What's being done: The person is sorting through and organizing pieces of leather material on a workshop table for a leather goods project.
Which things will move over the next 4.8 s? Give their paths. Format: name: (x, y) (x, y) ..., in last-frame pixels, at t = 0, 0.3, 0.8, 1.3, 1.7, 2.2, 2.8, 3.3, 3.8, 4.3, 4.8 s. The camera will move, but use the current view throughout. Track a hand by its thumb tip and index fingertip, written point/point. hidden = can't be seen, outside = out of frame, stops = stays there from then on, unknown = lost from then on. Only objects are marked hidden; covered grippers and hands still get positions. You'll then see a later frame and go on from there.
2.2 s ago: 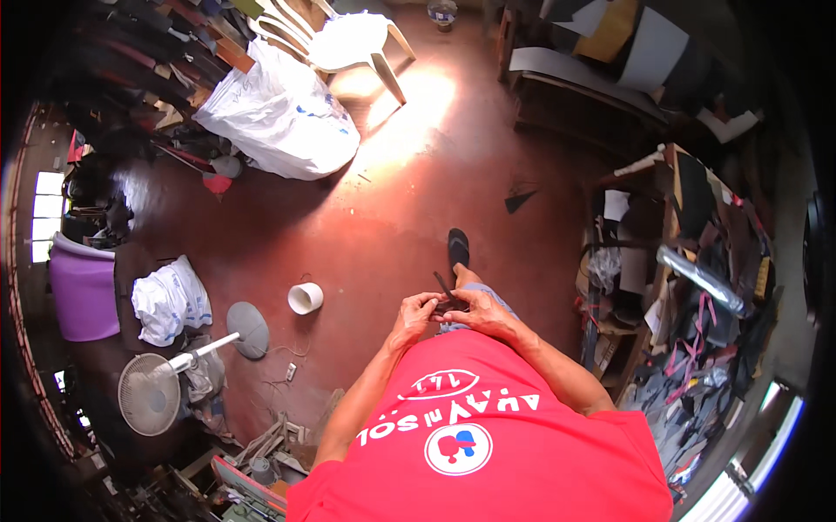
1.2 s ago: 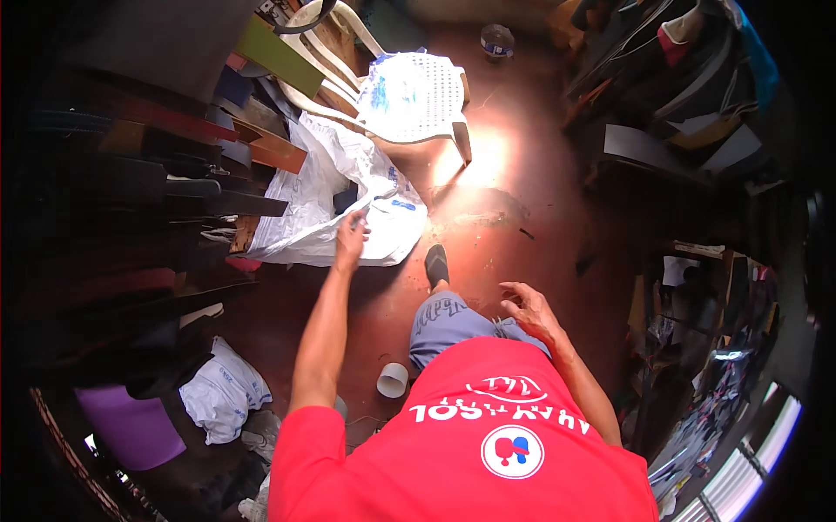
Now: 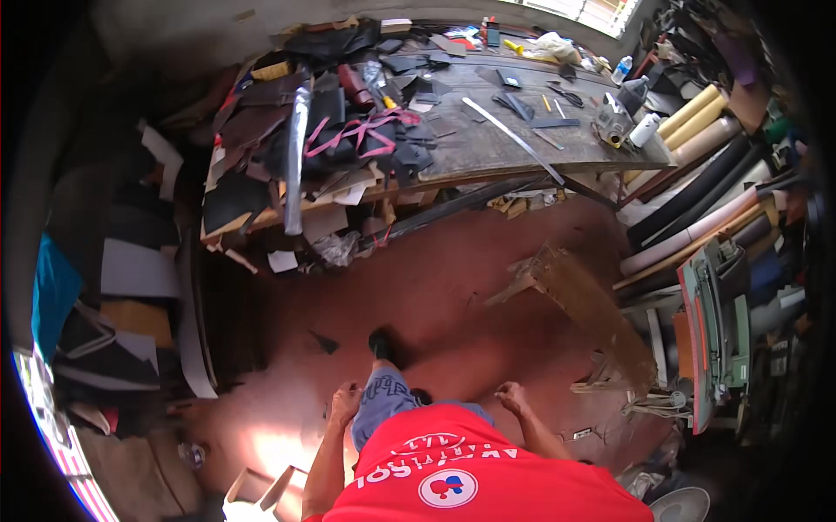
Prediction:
long steel ruler: (515, 136) (515, 136) (515, 136) (506, 141) (534, 112) (545, 88) stops
plain dark brown leather rectangle: hidden (481, 115) (481, 115) (472, 130) (474, 130) (479, 127) (477, 120) (481, 118) (492, 118) stops
plain dark brown leather pieces: hidden hidden (445, 89) (445, 89) (445, 89) (445, 89) (445, 89) (445, 89) (441, 98) (460, 91) (489, 106)
wooden bench: (588, 313) (588, 313) (596, 295) hidden hidden hidden hidden hidden hidden hidden hidden
left hand: (362, 391)/(356, 384) (395, 308)/(392, 301) (454, 155)/(453, 152) (464, 136)/(452, 124) (463, 138)/(454, 128) (467, 135)/(462, 129) (469, 127)/(463, 128) (472, 121)/(467, 120) (433, 102)/(426, 92) (454, 97)/(454, 94) (485, 115)/(482, 110)
right hand: (495, 396)/(498, 391) (493, 380)/(496, 380) (537, 229)/(542, 220) (544, 205)/(545, 174) (575, 171)/(571, 157) (572, 122)/(571, 111) (558, 137)/(550, 127) (484, 127)/(483, 128) (496, 122)/(493, 126) (495, 121)/(493, 125) (496, 113)/(490, 123)

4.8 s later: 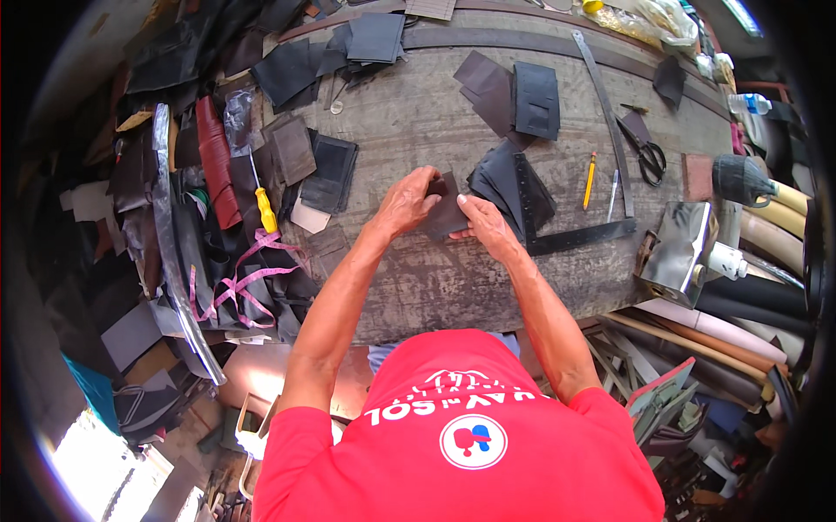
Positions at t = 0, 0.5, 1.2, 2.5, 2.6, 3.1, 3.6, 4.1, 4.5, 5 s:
plain dark brown leather rectangle: (445, 217) (452, 210) (443, 224) (455, 252) stops
plain dark brown leather pieces: (444, 193) (456, 199) (443, 216) (451, 249) stops
brown slotted leather wallet panel: (332, 254) (332, 254) (332, 254) (351, 252) (352, 251) (368, 246) (313, 166) (316, 166) (292, 157) (303, 196)
brown slotted leather wallet panels: (291, 149) (291, 149) (291, 149) (291, 149) (291, 149) (291, 149) (291, 149) (298, 141) (311, 172) (371, 150)
black leather strap: hidden hidden hidden hidden hidden hidden hidden hidden (314, 125) (292, 152)
left hand: (437, 197)/(437, 179) (454, 204)/(448, 182) (436, 211)/(446, 214) (362, 262)/(326, 249) (362, 262)/(326, 248) (351, 259)/(339, 252) (289, 146)/(277, 112) (292, 150)/(283, 130) (281, 165)/(279, 148) (289, 214)/(279, 196)
right hand: (460, 198)/(447, 206) (450, 210)/(446, 207) (450, 222)/(441, 223) (469, 253)/(474, 247) (469, 253)/(474, 247) (466, 254)/(474, 252) (466, 258)/(473, 250) (465, 258)/(479, 260) (463, 252)/(477, 253) (463, 250)/(471, 248)

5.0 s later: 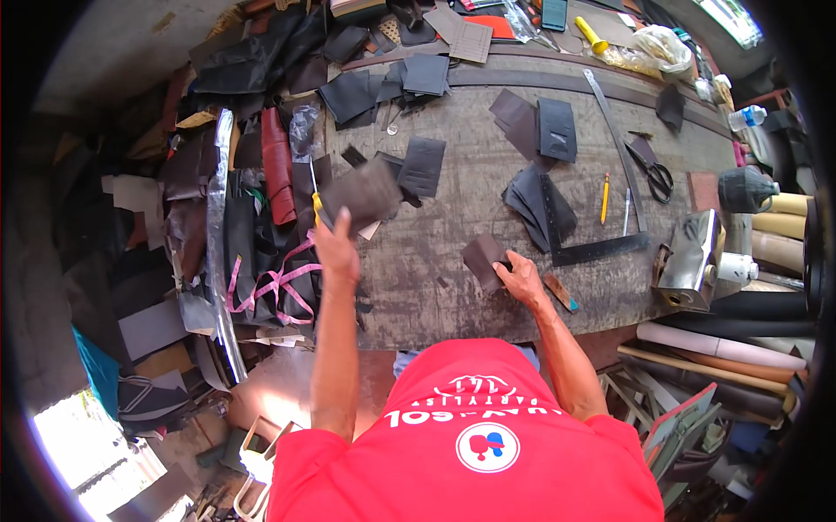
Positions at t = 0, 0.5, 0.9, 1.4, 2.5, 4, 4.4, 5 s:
plain dark brown leather rectangle: (486, 261) (448, 272) (429, 272) (488, 265) (531, 251) (504, 271) (506, 271) (478, 215)
plain dark brown leather pieces: (483, 258) (446, 270) (426, 269) (485, 263) (528, 249) (502, 269) (503, 268) (476, 211)
brown slotted leather wallet panel: (362, 196) (401, 259) (414, 250) (472, 276) (505, 255) (444, 209) stops
brown slotted leather wallet panels: (422, 166) (422, 166) (422, 166) (422, 166) (442, 203) stops
black leather wallet panels: (396, 176) (396, 176) (396, 176) (396, 176) (396, 176) (353, 165) (387, 213) (402, 212)
black leather strap: (355, 158) (407, 226) (421, 237) hidden (338, 163) stops
left hand: (348, 210)/(339, 196) (406, 278)/(401, 272) (391, 255)/(382, 245) (359, 210)/(355, 204) (418, 225)/(438, 216) (343, 167)/(330, 160) (393, 225)/(403, 222) (438, 225)/(426, 202)
right hand: (496, 263)/(503, 263) (459, 276)/(452, 270) (436, 271)/(432, 269) (496, 268)/(489, 264) (538, 259)/(529, 248) (512, 274)/(507, 269) (512, 273)/(507, 268) (481, 221)/(479, 215)

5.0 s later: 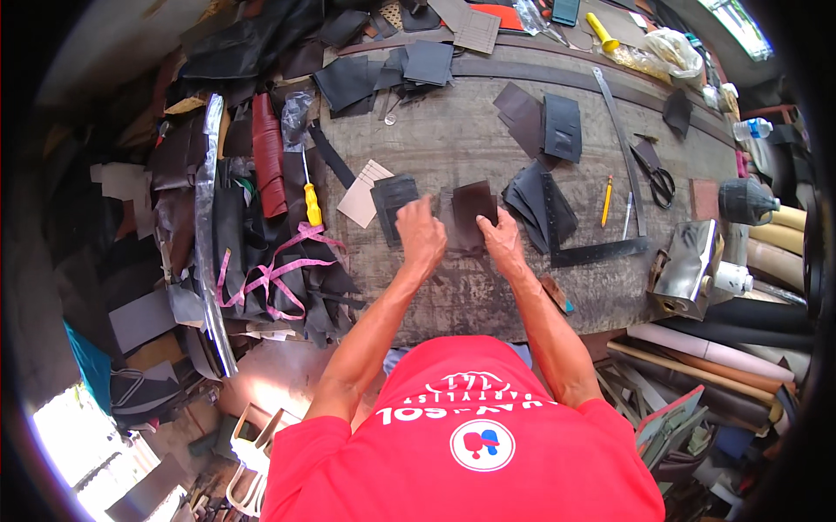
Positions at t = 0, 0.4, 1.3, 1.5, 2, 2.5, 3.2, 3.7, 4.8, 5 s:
plain dark brown leather rectangle: (474, 211) (476, 212) (470, 229) (509, 234) (586, 214) (595, 250) (600, 238) (569, 218) (599, 213) (599, 213)
plain dark brown leather pieces: (473, 207) (475, 208) (469, 226) (509, 230) (587, 211) (595, 247) (601, 236) (572, 215) (600, 212) (600, 212)
brown slotted leather wallet panel: (452, 224) (452, 224) (469, 253) (501, 257) (544, 224) stops
brown slotted leather wallet panels: (448, 213) (448, 213) (465, 247) (496, 251) (547, 230) stops
black leather wallet panels: (396, 206) (403, 209) (407, 215) (453, 215) (511, 213) stops
left hand: (432, 221)/(421, 197) (411, 224)/(376, 213) (408, 228)/(404, 211) (446, 226)/(439, 205) (455, 287)/(454, 260) (431, 328)/(432, 305) (551, 265)/(543, 244) (552, 218)/(545, 204) (413, 359)/(409, 362) (412, 351)/(409, 354)
right hand: (478, 218)/(475, 212) (480, 214)/(475, 208) (477, 240)/(479, 232) (512, 242)/(511, 227) (585, 223)/(583, 213) (596, 254)/(596, 246) (603, 244)/(601, 234) (589, 201)/(598, 188) (566, 358)/(568, 353) (550, 344)/(552, 336)

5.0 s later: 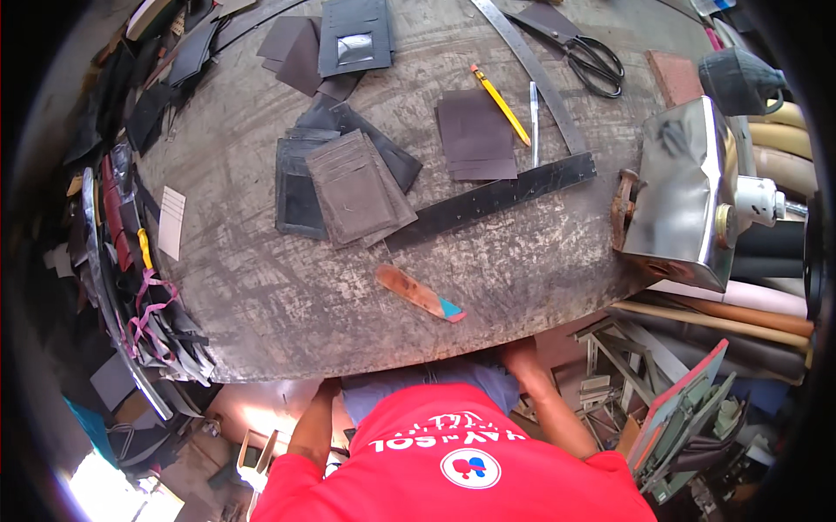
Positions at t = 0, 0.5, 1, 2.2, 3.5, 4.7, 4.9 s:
plain dark brown leather rectangle: (477, 134) (477, 134) (477, 134) (470, 124) (528, 257) (595, 302) (598, 287)
left hand: (341, 364)/(340, 367) (374, 373)/(374, 376) (379, 365)/(379, 368) (490, 210)/(480, 167) (523, 257)/(511, 242) (579, 305)/(599, 291) (579, 292)/(601, 278)
right hand: (495, 338)/(499, 327) (472, 343)/(473, 329) (458, 322)/(457, 309) (482, 145)/(485, 137) (613, 286)/(626, 286) (632, 333)/(640, 321) (606, 339)/(611, 331)

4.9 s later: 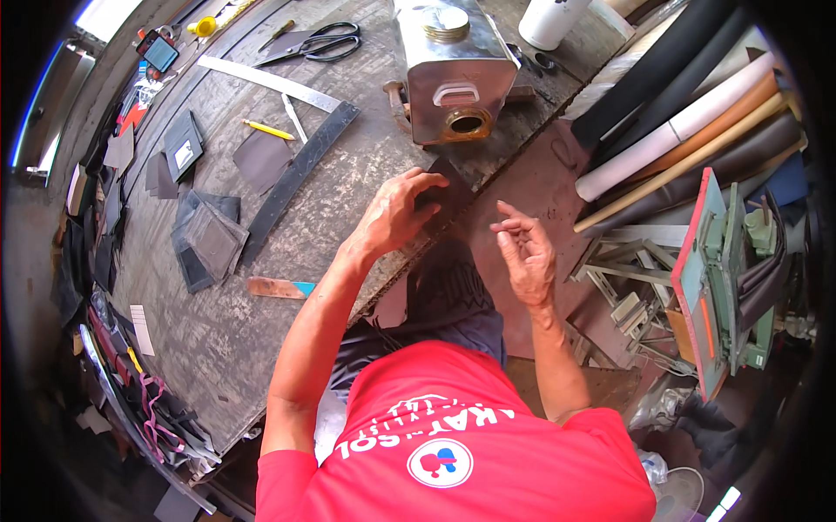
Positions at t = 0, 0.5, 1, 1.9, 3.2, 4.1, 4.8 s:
plain dark brown leather rectangle: (444, 192) (438, 198) (441, 199) (434, 206) (414, 205) (422, 197) (437, 191)
left hand: (433, 210)/(444, 183) (430, 215)/(442, 184) (431, 215)/(443, 184) (434, 199)/(446, 189) (402, 209)/(401, 190) (426, 220)/(420, 189) (437, 216)/(438, 186)
right hand: (502, 235)/(502, 223) (467, 234)/(472, 216) (463, 239)/(461, 225) (458, 260)/(455, 247) (476, 190)/(488, 179) (468, 183)/(483, 160) (525, 226)/(527, 205)

